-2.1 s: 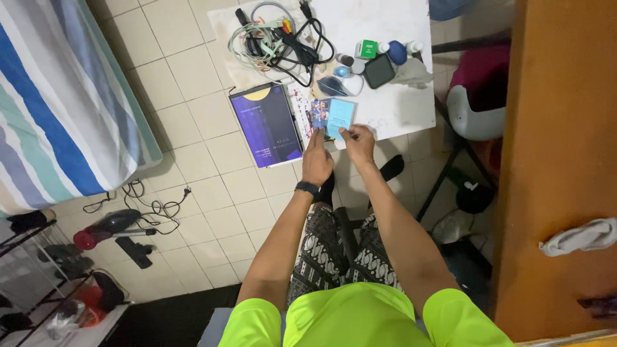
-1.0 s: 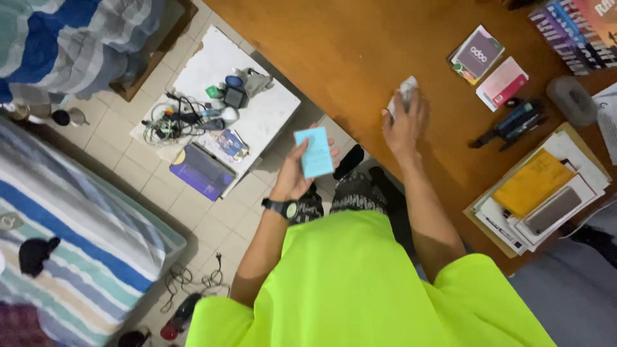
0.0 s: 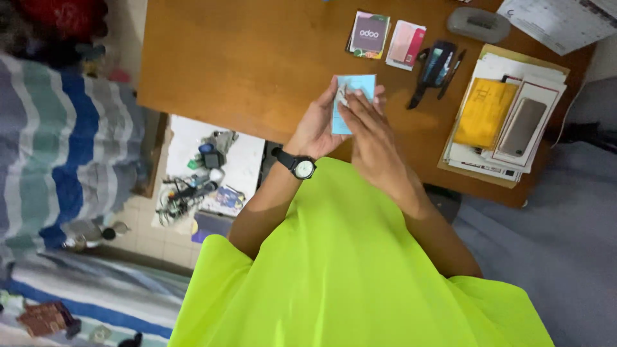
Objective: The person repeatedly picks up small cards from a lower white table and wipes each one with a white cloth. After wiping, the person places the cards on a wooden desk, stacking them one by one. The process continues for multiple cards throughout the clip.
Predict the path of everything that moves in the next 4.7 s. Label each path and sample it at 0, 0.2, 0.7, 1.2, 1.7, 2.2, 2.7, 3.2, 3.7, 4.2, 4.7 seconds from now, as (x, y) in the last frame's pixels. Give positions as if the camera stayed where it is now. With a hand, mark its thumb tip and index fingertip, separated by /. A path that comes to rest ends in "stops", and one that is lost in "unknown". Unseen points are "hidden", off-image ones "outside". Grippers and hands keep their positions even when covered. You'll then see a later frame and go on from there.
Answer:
light blue card: (354, 102) (349, 98) (343, 93) (335, 95) (339, 90) (348, 86) (354, 94) (345, 95) (322, 93) (301, 94) (288, 88)
white cloth: (347, 94) (339, 84) (359, 126) (341, 64) (353, 67) (354, 94) (355, 72) (369, 74) (367, 110) (338, 92) (322, 110)
left hand: (341, 74)/(377, 83) (327, 62)/(363, 78) (327, 69)/(354, 81) (334, 64)/(368, 56) (350, 64)/(385, 58) (354, 61)/(387, 62) (346, 84)/(349, 84) (325, 80)/(329, 82) (318, 78)/(319, 76) (295, 81)/(295, 76) (282, 72)/(284, 69)
right hand: (359, 130)/(339, 105) (338, 126)/(323, 93) (341, 102)/(349, 83) (326, 112)/(326, 74) (338, 112)/(341, 73) (338, 122)/(354, 85) (366, 107)/(360, 75) (385, 84)/(380, 67) (360, 103)/(364, 106) (347, 109)/(339, 78) (324, 107)/(331, 96)

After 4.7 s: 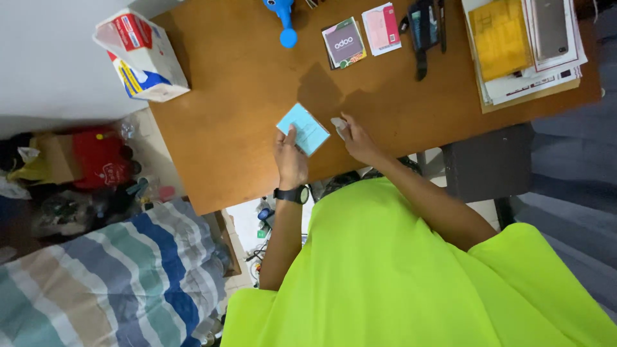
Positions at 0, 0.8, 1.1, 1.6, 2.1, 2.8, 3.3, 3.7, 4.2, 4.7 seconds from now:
light blue card: (303, 129) (384, 35) (377, 30) (384, 19) (379, 34) stops
left hand: (292, 122)/(292, 118) (391, 42)/(381, 35) (400, 28)/(385, 17) (397, 23)/(382, 18) (397, 33)/(380, 25) (334, 238)/(328, 231) (314, 258)/(309, 257) (309, 254)/(302, 253) (313, 254)/(303, 254) (300, 264)/(298, 259)
right hand: (343, 126)/(342, 112) (399, 41)/(401, 38) (396, 41)/(395, 38) (400, 34)/(402, 29) (395, 41)/(398, 31) (349, 212)/(345, 211) (309, 249)/(306, 242) (307, 246)/(305, 239) (305, 244)/(307, 242) (309, 260)/(303, 256)

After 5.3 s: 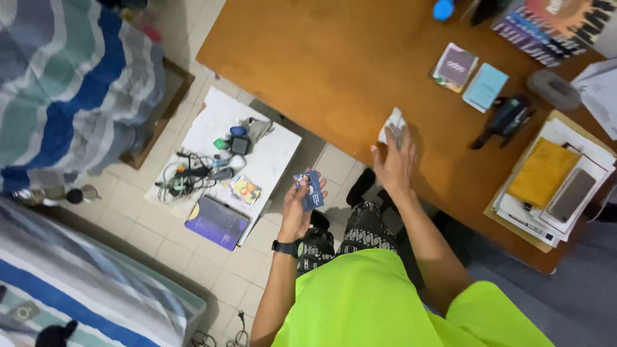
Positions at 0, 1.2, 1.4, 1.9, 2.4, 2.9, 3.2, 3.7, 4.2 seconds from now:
white cloth: (392, 127) (466, 122) (483, 126) (447, 91) (488, 113) (468, 87) (490, 92) (505, 98) (461, 87)
dark blue picture card: (309, 190) (461, 130) (467, 127) (416, 86) (469, 93) (452, 114) (449, 105) (449, 96) (412, 119)
left hand: (304, 182)/(308, 170) (490, 106)/(487, 121) (498, 108)/(486, 108) (432, 66)/(442, 69) (498, 61)/(495, 73) (479, 70)/(490, 76) (465, 76)/(469, 83) (471, 62)/(476, 69) (433, 88)/(440, 89)
right hand: (374, 146)/(387, 128) (508, 116)/(500, 112) (499, 112)/(495, 122) (478, 107)/(482, 79) (495, 91)/(492, 98) (500, 106)/(502, 74) (515, 111)/(525, 84) (503, 116)/(513, 102) (477, 108)/(484, 74)

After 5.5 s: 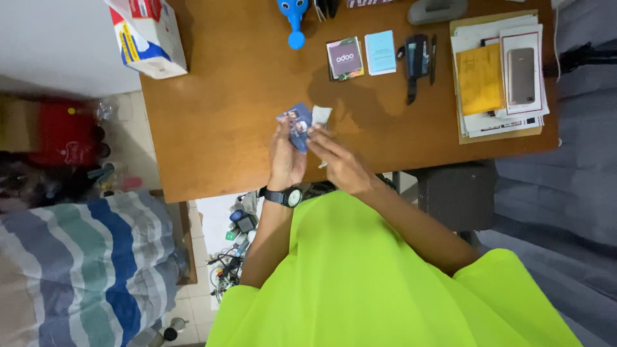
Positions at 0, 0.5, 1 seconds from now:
white cloth: (320, 120) (345, 145) (340, 129)
dark blue picture card: (297, 126) (320, 129) (385, 70)
left hand: (285, 119)/(293, 116) (311, 116)/(316, 120) (374, 74)/(369, 71)
right hand: (327, 152)/(304, 141) (351, 137)/(345, 128) (391, 78)/(396, 79)

